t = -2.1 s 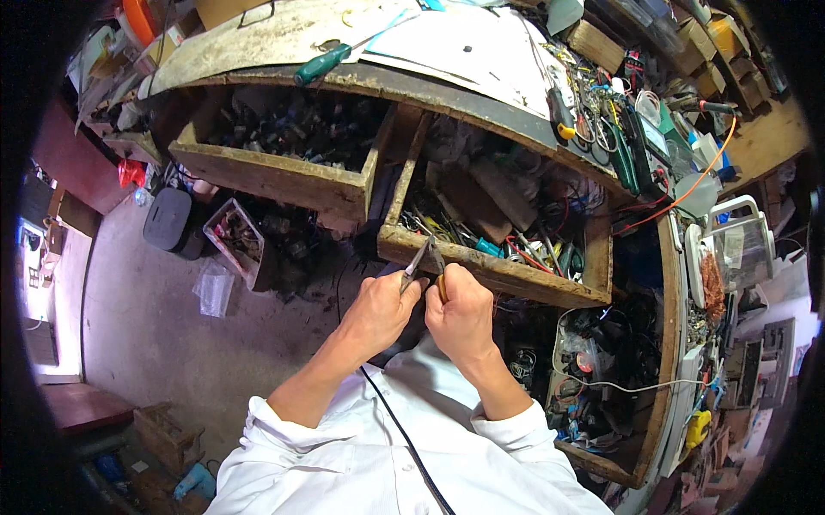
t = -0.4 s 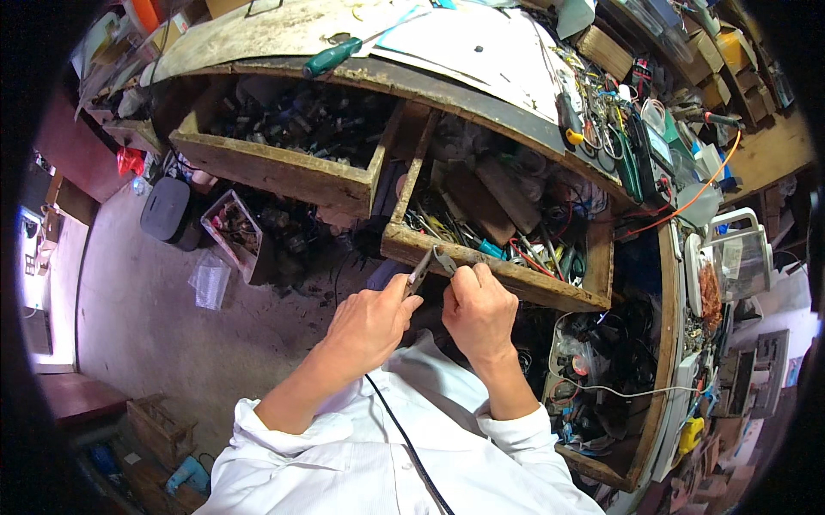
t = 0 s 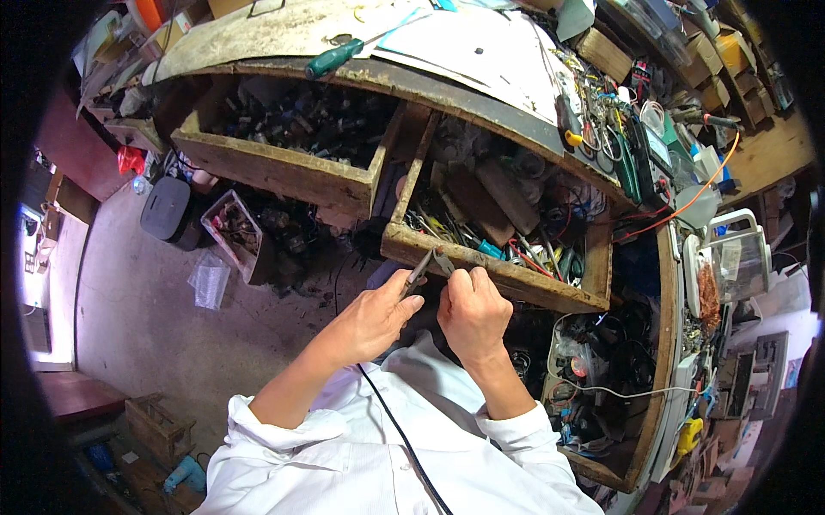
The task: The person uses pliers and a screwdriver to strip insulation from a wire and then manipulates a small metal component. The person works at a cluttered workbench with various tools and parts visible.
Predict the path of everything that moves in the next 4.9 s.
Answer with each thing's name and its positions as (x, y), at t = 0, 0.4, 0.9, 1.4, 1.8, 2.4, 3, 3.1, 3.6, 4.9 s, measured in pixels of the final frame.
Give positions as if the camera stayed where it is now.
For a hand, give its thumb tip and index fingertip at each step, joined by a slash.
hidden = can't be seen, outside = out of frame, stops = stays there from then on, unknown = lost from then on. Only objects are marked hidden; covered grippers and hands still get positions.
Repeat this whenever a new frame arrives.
yellow-handled cutting pliers: (451, 274) (451, 274) (447, 276) (449, 281) (446, 285) (447, 287) (452, 279) (449, 278) (452, 282) (453, 297)
small green component: (433, 250) (435, 248) (436, 248) (439, 245) (437, 250) (436, 248) (433, 244) (432, 244) (437, 246) (420, 293)
left hand: (418, 305)/(410, 297) (421, 330)/(433, 282) (421, 325)/(432, 277) (424, 328)/(438, 305) (419, 303)/(417, 295) (415, 298)/(407, 301) (420, 293)/(410, 305) (417, 295)/(404, 304) (400, 303)/(385, 292) (415, 285)/(422, 299)
right hand: (454, 289)/(460, 294) (450, 286)/(458, 293) (447, 292)/(455, 297) (442, 289)/(457, 298) (438, 291)/(451, 298) (439, 291)/(453, 303) (439, 284)/(451, 296) (438, 284)/(451, 296) (442, 288)/(455, 299) (458, 303)/(470, 307)

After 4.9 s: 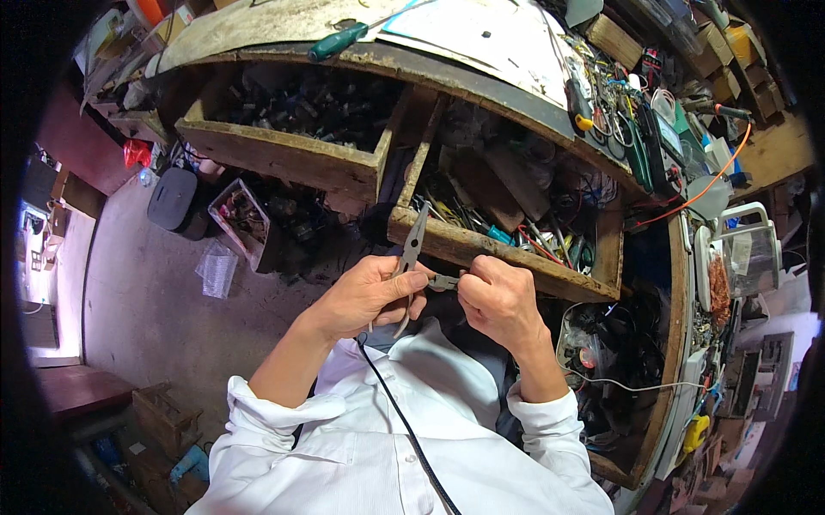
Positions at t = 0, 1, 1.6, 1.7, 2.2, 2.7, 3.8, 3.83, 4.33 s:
silver needle-nose pliers: (410, 252) (371, 251) (374, 251) (379, 246) (411, 271) (411, 270) (413, 268) (413, 269) (410, 257)
yellow-handled cutting pliers: (460, 283) (441, 297) (444, 298) (446, 291) (463, 273) (459, 266) stops
small green component: (427, 278) (415, 263) (417, 264) (421, 257) (442, 237) (436, 240) (441, 239) (441, 239) (435, 236)
left hand: (421, 270)/(428, 284) (413, 271)/(410, 262) (412, 268)/(412, 262) (413, 266)/(415, 260) (419, 287)/(414, 284) (416, 288)/(399, 286) (415, 279)/(396, 281) (415, 279)/(396, 281) (420, 275)/(401, 275)
right hand: (466, 289)/(477, 294) (436, 303)/(452, 308) (429, 306)/(447, 319) (433, 300)/(450, 312) (456, 278)/(471, 287) (463, 281)/(470, 288) (456, 283)/(473, 287) (457, 284)/(473, 287) (452, 278)/(466, 282)

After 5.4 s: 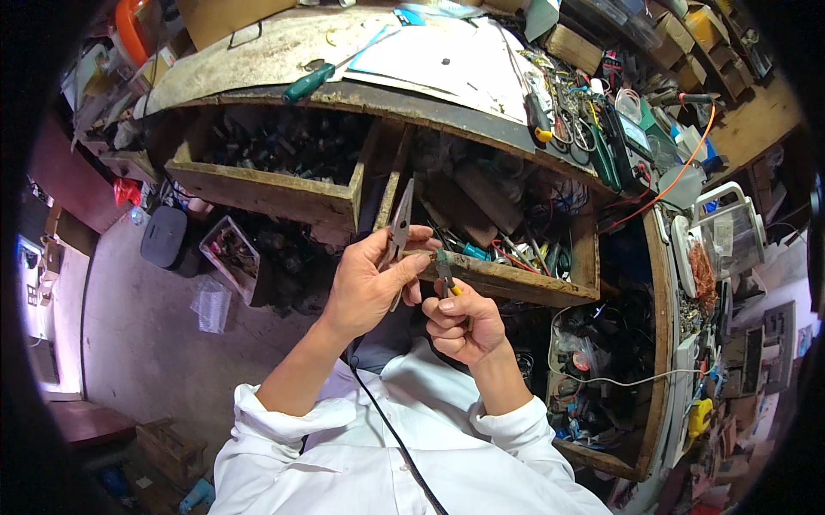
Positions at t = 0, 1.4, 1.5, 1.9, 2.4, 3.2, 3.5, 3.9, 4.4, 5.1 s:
silver needle-nose pliers: (398, 236) (356, 256) (355, 259) (344, 268) (340, 282) (301, 320) (299, 317) (320, 333) (350, 359) (309, 320)
yellow-handled cutting pliers: (451, 286) (415, 297) (412, 299) (406, 313) (397, 324) (378, 337) (382, 341) (371, 343) (369, 346) (376, 344)
small green component: (441, 256) (389, 275) (383, 278) (375, 289) (368, 304) (327, 335) (331, 332) (341, 318) (345, 318) (354, 322)
left hand: (424, 256)/(426, 237) (380, 277)/(379, 274) (377, 280)/(376, 279) (369, 291)/(367, 289) (361, 305)/(361, 304) (330, 333)/(329, 330) (332, 330)/(330, 328) (328, 327)/(325, 319) (340, 336)/(338, 324) (350, 328)/(345, 324)
right hand: (446, 302)/(426, 293) (407, 308)/(401, 308) (404, 310)/(401, 312) (392, 316)/(397, 326) (378, 330)/(388, 341) (378, 342)/(384, 330) (382, 346)/(393, 338) (367, 359)/(382, 349) (359, 370)/(374, 362) (364, 352)/(373, 356)

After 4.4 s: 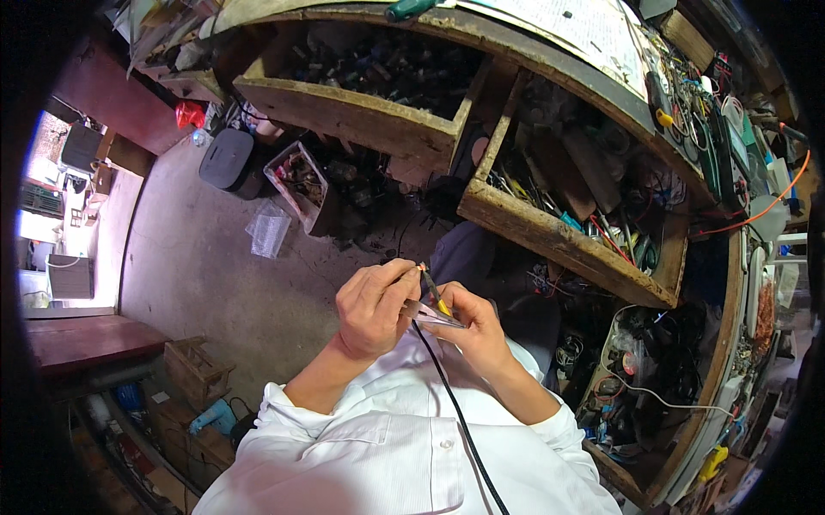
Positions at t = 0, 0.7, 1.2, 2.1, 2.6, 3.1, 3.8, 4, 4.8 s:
silver needle-nose pliers: (419, 313) (379, 262) (398, 275) (387, 287) (383, 288) (366, 280) (407, 267) (426, 238) (533, 132)
yellow-handled cutting pliers: (440, 301) (446, 300) (446, 302) (426, 307) (420, 307) (428, 300) (457, 284) (489, 262) (650, 74)
small green component: (421, 267) (429, 271) (429, 273) (409, 287) (407, 292) (395, 284) hidden hidden hidden
left hand: (411, 285)/(414, 272) (423, 278)/(419, 272) (428, 280)/(426, 282) (406, 294)/(403, 295) (403, 296)/(401, 299) (392, 288)/(394, 286) (428, 280)/(427, 282) (457, 252)/(459, 253) (554, 150)/(553, 147)
right hand: (423, 326)/(441, 320) (432, 306)/(439, 312) (437, 304)/(448, 317) (411, 311)/(425, 315) (407, 307)/(416, 320) (421, 310)/(415, 300) (443, 292)/(452, 283) (475, 266)/(485, 258) (640, 74)/(646, 79)

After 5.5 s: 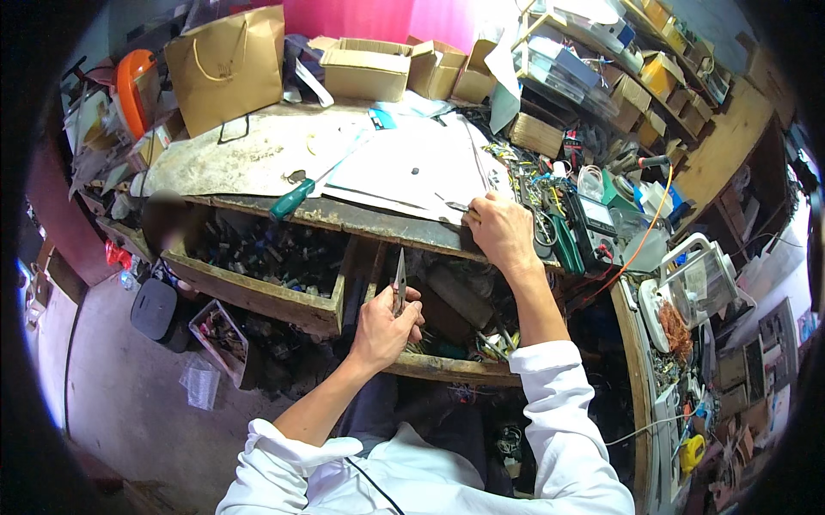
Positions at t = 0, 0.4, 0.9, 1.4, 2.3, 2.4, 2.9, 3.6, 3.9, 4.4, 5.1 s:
silver needle-nose pliers: (400, 288) (397, 292) (391, 294) (393, 294) (364, 279) (359, 279) (355, 287) (353, 289) (356, 292) (358, 301) (316, 423)
yellow-handled cutting pliers: (472, 212) (497, 201) (480, 205) (474, 201) (455, 237) (441, 247) (437, 254) (437, 265) (438, 269) (411, 293) (372, 319)
small silver metal strip: hidden hidden hidden hidden (402, 269) (396, 280) (394, 286) (392, 291) (393, 292) hidden hidden
left hand: (417, 303)/(417, 300) (415, 305)/(415, 301) (412, 308)/(411, 304) (413, 308)/(412, 304) (381, 280)/(395, 289) (376, 279)/(391, 289) (381, 287)/(385, 289) (378, 286)/(386, 289) (384, 291)/(389, 291) (384, 304)/(389, 307) (318, 405)/(320, 405)
right hand: (471, 216)/(478, 212) (487, 207)/(492, 199) (468, 216)/(472, 207) (467, 212)/(468, 205) (415, 259)/(413, 254) (407, 271)/(406, 265) (404, 276)/(397, 274) (400, 289)/(399, 285) (399, 292)/(398, 285) (404, 287)/(405, 285) (400, 298)/(403, 298)

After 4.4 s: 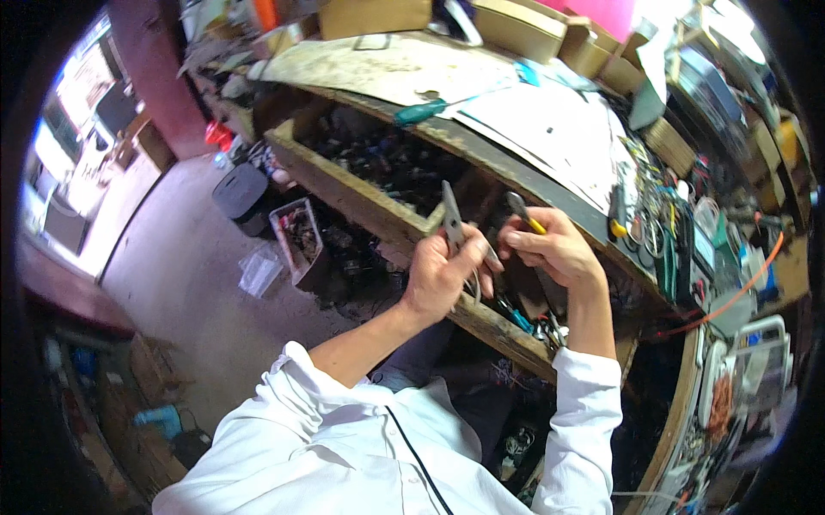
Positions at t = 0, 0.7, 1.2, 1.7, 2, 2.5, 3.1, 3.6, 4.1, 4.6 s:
silver needle-nose pliers: (455, 232) (354, 345) (378, 246) (380, 343) (467, 237) (492, 223) (493, 224) (494, 225) (492, 225) (487, 220)
yellow-handled cutting pliers: (531, 221) (447, 244) (501, 244) (539, 246) (587, 246) (661, 193) (665, 204) stops
left hand: (480, 245)/(484, 250) (364, 328)/(366, 329) (390, 247)/(391, 250) (382, 360)/(390, 355) (476, 260)/(487, 257) (504, 238)/(507, 233) unknown
right hand: (506, 237)/(507, 235) (496, 249)/(498, 250) (498, 254)/(501, 261) (492, 258)/(497, 264) (523, 244)/(520, 241) (646, 205)/(649, 198) (600, 197)/(607, 196) (617, 209)/(621, 209) (607, 204)/(612, 206) (587, 205)/(586, 201)

